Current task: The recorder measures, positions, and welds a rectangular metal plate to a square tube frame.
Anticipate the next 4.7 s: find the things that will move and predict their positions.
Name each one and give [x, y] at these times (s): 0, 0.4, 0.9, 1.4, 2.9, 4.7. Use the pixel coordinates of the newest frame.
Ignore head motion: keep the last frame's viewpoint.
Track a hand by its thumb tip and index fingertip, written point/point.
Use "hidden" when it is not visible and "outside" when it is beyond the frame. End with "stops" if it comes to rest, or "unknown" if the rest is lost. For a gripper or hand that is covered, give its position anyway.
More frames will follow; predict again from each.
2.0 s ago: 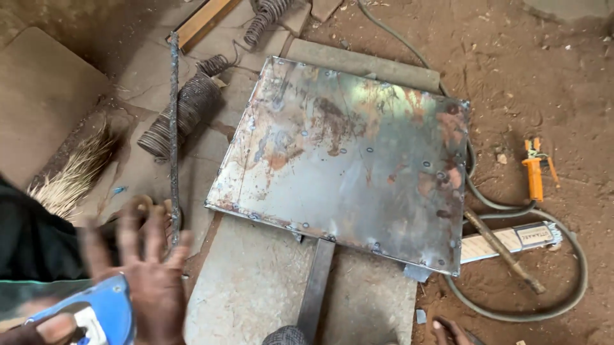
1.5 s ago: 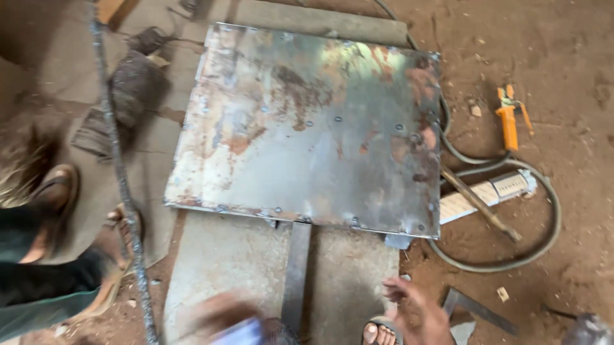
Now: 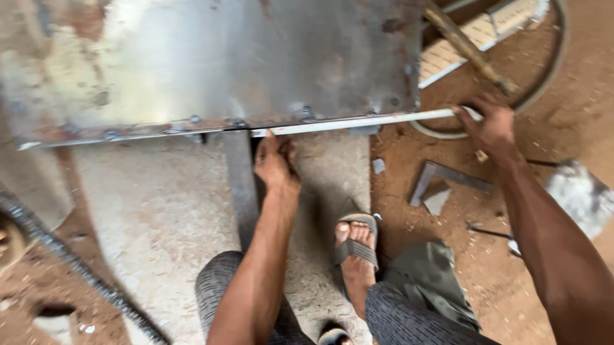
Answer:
blue and white tape measure: [369, 122] [356, 119] [354, 122] [338, 182] [217, 153] [282, 235]
left hand: [268, 132]/[275, 135] [260, 131]/[267, 135] [260, 133]/[266, 136] [276, 158]/[282, 163] [62, 150]/[72, 155] [283, 272]/[261, 236]
right hand: [453, 109]/[460, 104] [438, 104]/[442, 98] [434, 108]/[439, 102] [375, 198]/[375, 187] [364, 157]/[369, 146] [301, 245]/[291, 232]

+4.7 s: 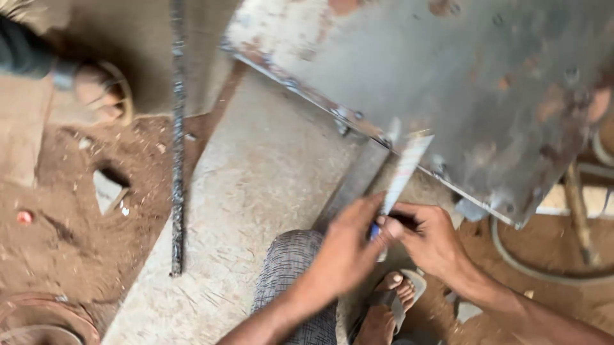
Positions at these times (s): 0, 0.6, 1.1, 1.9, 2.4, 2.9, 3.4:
blue and white tape measure: [389, 206] [241, 129] [268, 114] [244, 109] [254, 106] [256, 106] [310, 215]
left hand: [398, 229]/[383, 194] [179, 116]/[182, 109] unknown
right hand: [386, 227]/[381, 212] [364, 183]/[364, 174] [298, 137]/[302, 123] [319, 160]/[327, 154] [322, 159]/[330, 152] [325, 158]/[333, 150] [322, 220]/[326, 213]

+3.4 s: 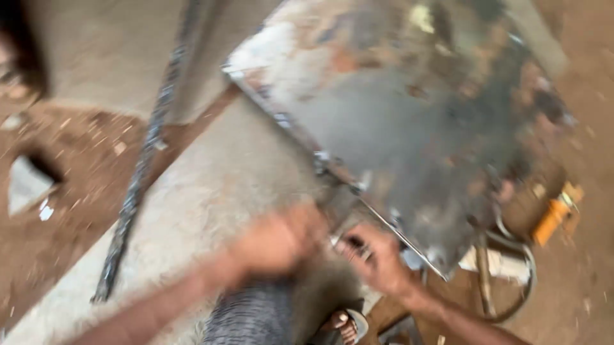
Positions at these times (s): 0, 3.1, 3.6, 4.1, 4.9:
blue and white tape measure: [341, 240] outside stops
orange welding electrode holder: [556, 216] [556, 216] [556, 216] outside outside
square steel tube: [338, 206] [370, 203] [360, 209] [376, 205] [371, 231]
left hand: [315, 243]/[322, 223] [375, 255]/[383, 241] [369, 258]/[375, 244] [380, 258]/[388, 245] [384, 280]/[384, 267]

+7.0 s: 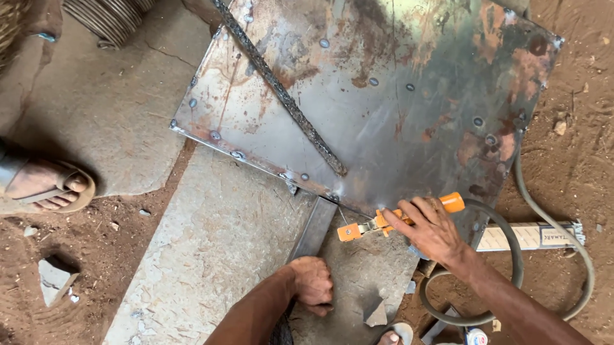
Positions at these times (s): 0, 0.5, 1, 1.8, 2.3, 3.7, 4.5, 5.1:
orange welding electrode holder: [393, 219] [387, 235] [384, 233] [385, 234] [378, 228] [388, 227] [395, 224] [396, 223]
left hand: [327, 314]/[312, 294] [323, 314]/[311, 294] [330, 305]/[313, 290] [326, 305]/[316, 288] [325, 305]/[316, 288] [325, 306]/[309, 286] [324, 308]/[305, 286] [320, 302]/[306, 285]
right hand: [412, 224]/[386, 214] [404, 250]/[412, 215] [400, 250]/[407, 215] [397, 246]/[403, 209] [392, 248]/[403, 208] [388, 238]/[382, 214] [393, 231]/[380, 213] [390, 232]/[376, 210]

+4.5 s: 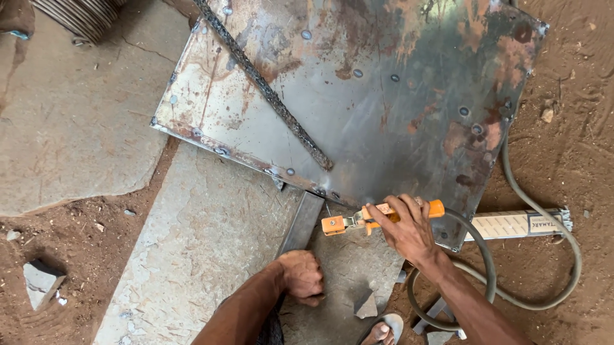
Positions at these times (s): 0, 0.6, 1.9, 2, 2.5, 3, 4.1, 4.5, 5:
left hand: [318, 306]/[298, 284] [314, 300]/[300, 283] [284, 267]/[268, 259] [285, 265]/[269, 260] [285, 262]/[272, 262] stops
right hand: [384, 226]/[369, 208] [381, 227]/[364, 205] [382, 220]/[359, 210] [384, 218]/[359, 210] [386, 215]/[360, 208] [387, 211]/[358, 202] [389, 217]/[365, 208] [387, 211]/[360, 203] [383, 209]/[361, 203]

